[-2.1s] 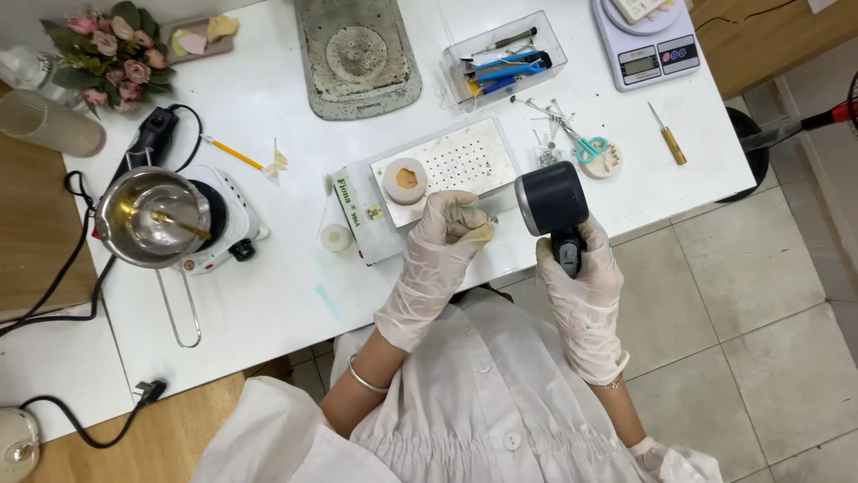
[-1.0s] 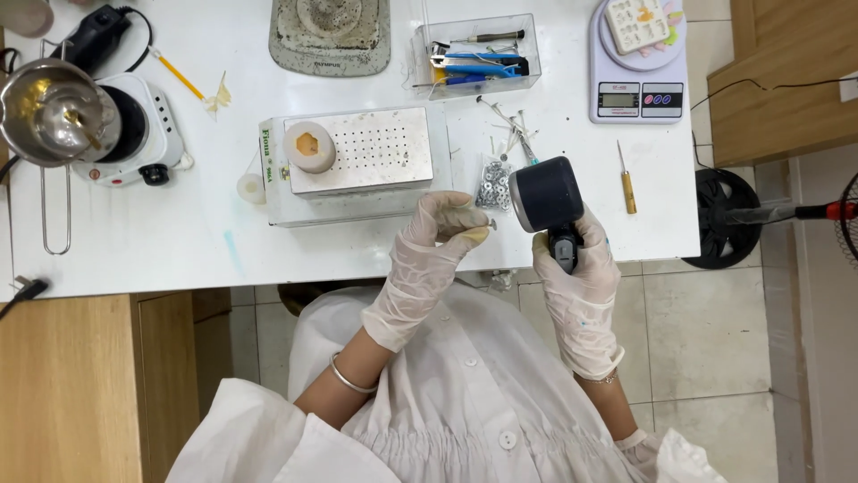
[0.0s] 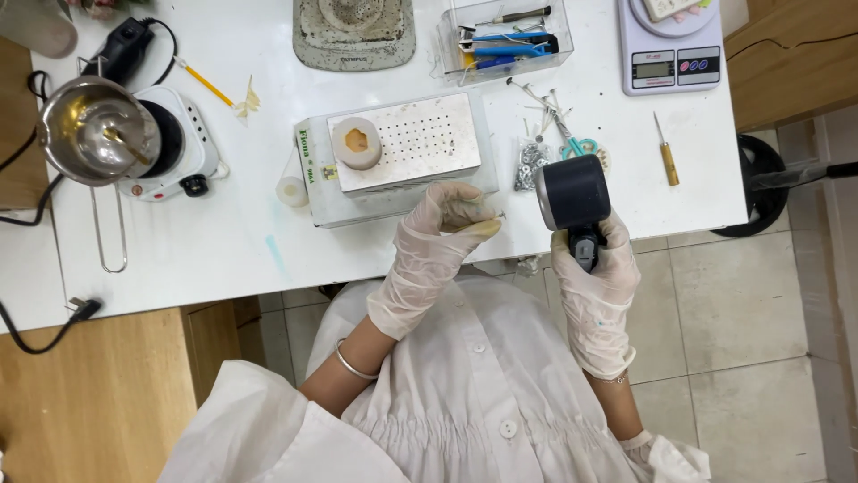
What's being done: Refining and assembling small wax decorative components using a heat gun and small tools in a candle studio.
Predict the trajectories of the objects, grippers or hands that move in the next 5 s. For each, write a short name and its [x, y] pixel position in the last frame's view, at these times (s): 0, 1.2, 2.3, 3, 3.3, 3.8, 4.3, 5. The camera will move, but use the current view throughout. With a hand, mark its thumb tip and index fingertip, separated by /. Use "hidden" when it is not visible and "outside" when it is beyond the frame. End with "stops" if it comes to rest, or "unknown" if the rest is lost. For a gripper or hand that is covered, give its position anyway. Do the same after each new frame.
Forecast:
black handheld blower: [575, 201] [581, 202] [612, 202] [601, 201] [589, 200] [612, 195] [660, 172] [646, 154]
short wick with metal tab: [495, 217] [518, 201] [548, 209] [537, 193] [527, 190] [542, 193] [584, 183] [578, 178]
left hand: [493, 227]/[477, 197] [513, 211]/[501, 191] [545, 214]/[533, 189] [530, 198]/[520, 169] [516, 195]/[512, 169] [536, 202]/[529, 175] [581, 192]/[565, 167] [581, 189]/[555, 167]
right hand: [561, 234]/[590, 204] [572, 238]/[604, 204] [608, 235]/[632, 200] [591, 232]/[621, 204] [577, 229]/[612, 201] [596, 228]/[630, 198] [653, 205]/[683, 168] [648, 187]/[667, 143]

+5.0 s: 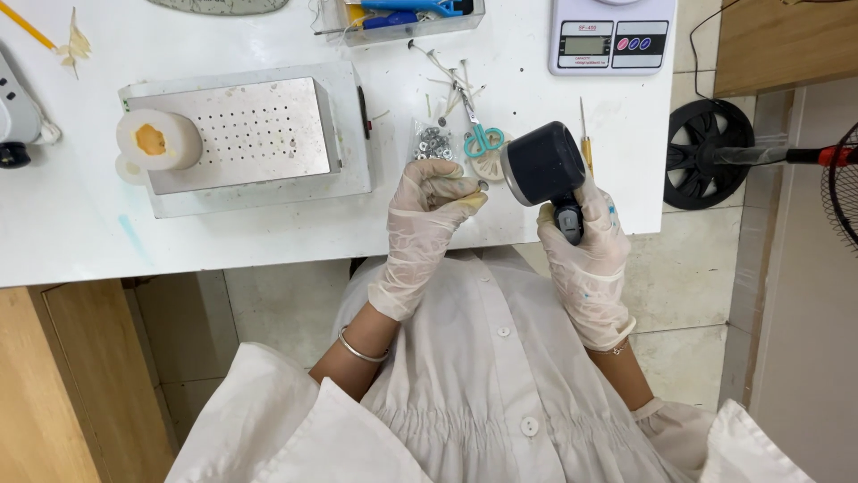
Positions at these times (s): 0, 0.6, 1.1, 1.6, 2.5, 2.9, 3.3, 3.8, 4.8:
black handheld blower: [548, 174] [540, 157] [544, 151] [540, 155] [541, 161] [551, 161] [548, 171] [555, 157] [562, 125]
short wick with metal tab: [477, 186] [477, 170] [474, 167] [473, 169] [472, 173] [473, 180] [485, 198] [483, 186] [452, 84]
left hand: [479, 200]/[454, 169] [477, 183]/[452, 158] [475, 181]/[453, 158] [475, 181]/[453, 160] [477, 189]/[457, 168] [475, 194]/[458, 174] [489, 208]/[471, 187] [494, 201]/[479, 182] [460, 109]/[443, 75]
right hand: [547, 212]/[572, 167] [541, 196]/[564, 147] [544, 191]/[569, 138] [541, 196]/[567, 142] [540, 196]/[564, 152] [551, 195]/[573, 156] [553, 202]/[569, 170] [557, 188]/[574, 150] [550, 158]/[572, 134]

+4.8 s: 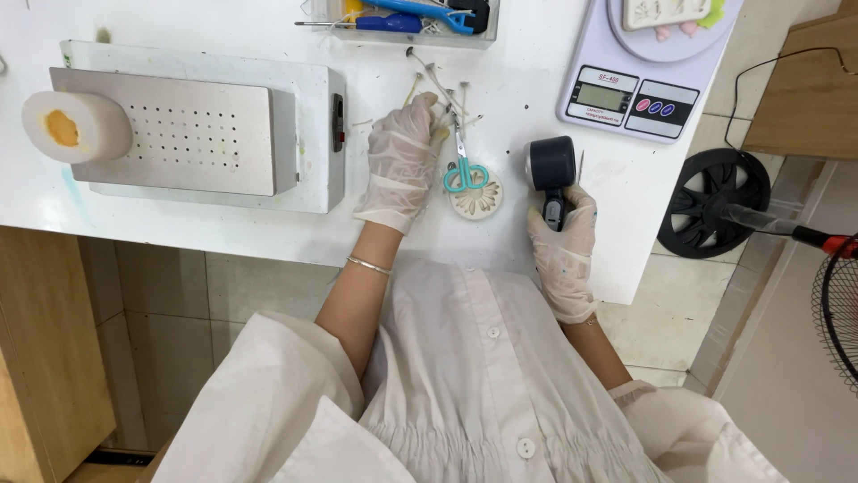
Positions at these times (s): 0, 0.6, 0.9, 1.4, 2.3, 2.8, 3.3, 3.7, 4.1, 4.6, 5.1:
black handheld blower: [552, 174] [540, 176] [535, 186] stops
short wick with metal tab: [437, 110] [400, 91] [403, 89] [403, 89] hidden hidden hidden hidden hidden hidden hidden
clear plastic tool box: [409, 19] [409, 19] [409, 19] [409, 19] [409, 19] [404, 30] [422, 31] [418, 35] [420, 35] [432, 16] [432, 16]
blue utility knife: [436, 11] [436, 11] [436, 11] [436, 11] [436, 11] [436, 11] [436, 11] outside outside outside outside
left hand: [444, 135]/[431, 96] [408, 100]/[390, 82] [411, 184]/[394, 152] [404, 206]/[390, 169] [442, 100]/[438, 63] [437, 103]/[443, 72] [415, 75]/[401, 4] [397, 55]/[379, 38] [389, 57]/[381, 34] [410, 100]/[407, 83] [420, 155]/[423, 135]
right hand: [530, 208]/[561, 185] [528, 203]/[558, 185] [580, 199]/[612, 179] [574, 182]/[583, 166] [462, 20]/outside [446, 19]/[452, 15] [473, 35]/[476, 11] [447, 62]/[449, 23] [451, 31]/outside [418, 24]/[421, 26] [427, 17]/[434, 16]

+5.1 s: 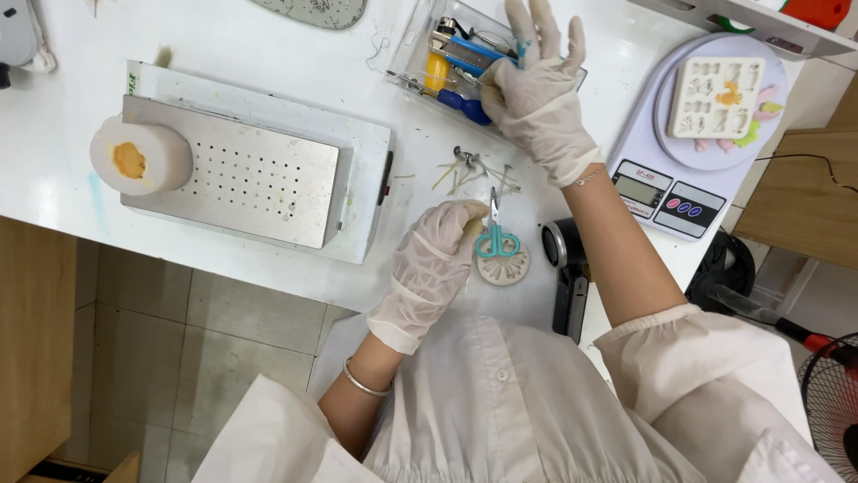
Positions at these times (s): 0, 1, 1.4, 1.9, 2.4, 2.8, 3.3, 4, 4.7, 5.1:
length of waxed wick: hidden [498, 94] [513, 122] [504, 263] [461, 353] [441, 392] [393, 385] [386, 396] [400, 359] [387, 349]
small teal scissors: [495, 233] [495, 233] [495, 233] [495, 233] [495, 233] [495, 233] [495, 233] [496, 220] [410, 383] [398, 359]
left hand: [475, 230]/[482, 213] [489, 74]/[504, 79] [504, 112]/[516, 105] [493, 243]/[504, 231] [465, 368]/[477, 357] [446, 405]/[459, 362] [394, 393]/[407, 365] [377, 390]/[401, 371] [384, 367]/[401, 345] [383, 359]/[392, 332]
right hand: [492, 90]/[499, 90] [567, 102]/[566, 94] [546, 141]/[549, 107] [510, 283]/[504, 273] [475, 381]/[467, 371] [558, 368]/[582, 348] [591, 271]/[601, 257] [491, 230]/[508, 232] [401, 401]/[423, 377] [397, 371]/[411, 368]

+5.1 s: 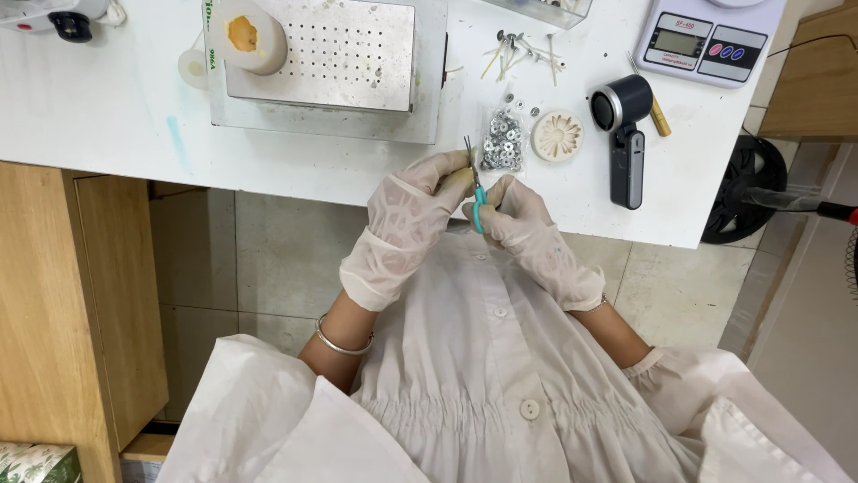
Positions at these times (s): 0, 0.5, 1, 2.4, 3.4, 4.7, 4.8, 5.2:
length of waxed wick: [469, 172] [453, 188] [458, 212] [638, 207] [618, 212] [593, 344] [572, 357] [540, 437]
small teal scissors: [477, 195] [505, 175] [552, 198] [557, 194] stops
small round metal wick tab: hidden hidden hidden [509, 101] [567, 281] stops
left hand: [469, 176]/[470, 159] [454, 169]/[467, 161] [464, 190]/[465, 192] [562, 94]/[557, 86] [571, 176]/[582, 134] [529, 290]/[537, 280] [526, 311]/[534, 301] [524, 381]/[532, 371]
right hand: [477, 210]/[488, 213] [501, 177]/[502, 191] [546, 212]/[571, 208] [662, 214]/[634, 200] [619, 213]/[620, 214] [590, 346]/[594, 340] [571, 361]/[571, 351] [541, 443]/[537, 435]

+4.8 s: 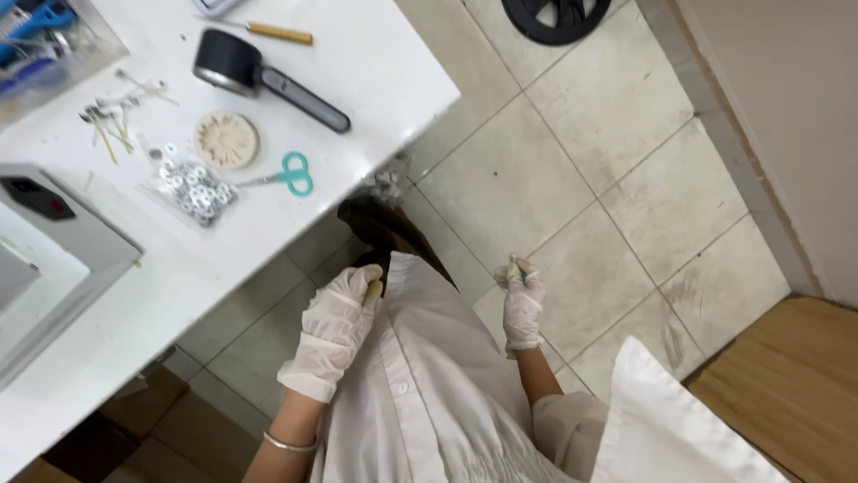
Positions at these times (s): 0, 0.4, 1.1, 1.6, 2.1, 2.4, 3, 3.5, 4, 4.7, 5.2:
length of waxed wick: [513, 262] [563, 343] [593, 349] [525, 317] [544, 298] [547, 297] [505, 311] [679, 311] outside outside outside
small round metal wick tab: [495, 173] [495, 173] [495, 173] [495, 173] [495, 173] [485, 227] [518, 235] [704, 316] [683, 448] outside outside
left hand: [379, 293]/[378, 278] [465, 332]/[464, 318] [490, 300]/[474, 291] [462, 283]/[454, 279] [450, 251]/[447, 252] [455, 242]/[453, 248] [470, 251]/[465, 248] [652, 301]/[652, 292] outside outside outside
right hand: [514, 266]/[511, 257] [566, 349]/[560, 343] [595, 354]/[588, 349] [526, 319]/[520, 316] [549, 306]/[543, 297] [554, 305]/[548, 297] [505, 313]/[500, 314] [685, 317]/[691, 309] outside outside outside

